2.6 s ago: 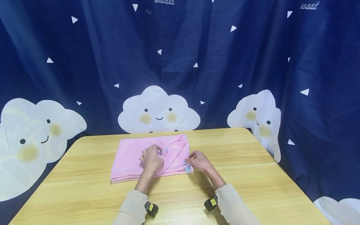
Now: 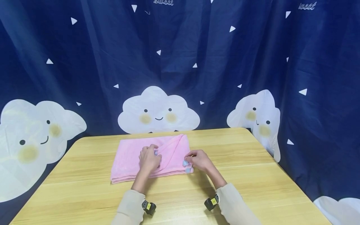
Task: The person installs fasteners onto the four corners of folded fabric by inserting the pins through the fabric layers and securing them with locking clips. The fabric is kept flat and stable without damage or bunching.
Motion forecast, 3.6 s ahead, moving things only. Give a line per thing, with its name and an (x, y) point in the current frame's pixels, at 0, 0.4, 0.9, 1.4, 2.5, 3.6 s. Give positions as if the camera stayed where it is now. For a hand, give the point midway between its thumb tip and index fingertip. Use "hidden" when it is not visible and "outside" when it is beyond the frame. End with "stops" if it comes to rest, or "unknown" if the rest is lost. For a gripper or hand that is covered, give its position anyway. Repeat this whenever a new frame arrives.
light blue fastener: (156, 153) (158, 152) (166, 148) (181, 154) (186, 159) (186, 161)
left hand: (158, 152) (154, 156) (166, 152) (181, 157) (184, 160) (181, 167)

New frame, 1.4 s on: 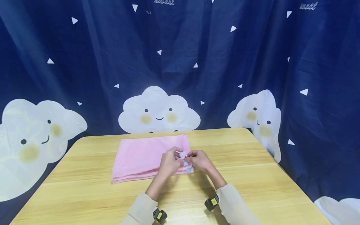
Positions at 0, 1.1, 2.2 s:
light blue fastener: (182, 154) (186, 159) (187, 161)
left hand: (182, 157) (185, 160) (182, 166)

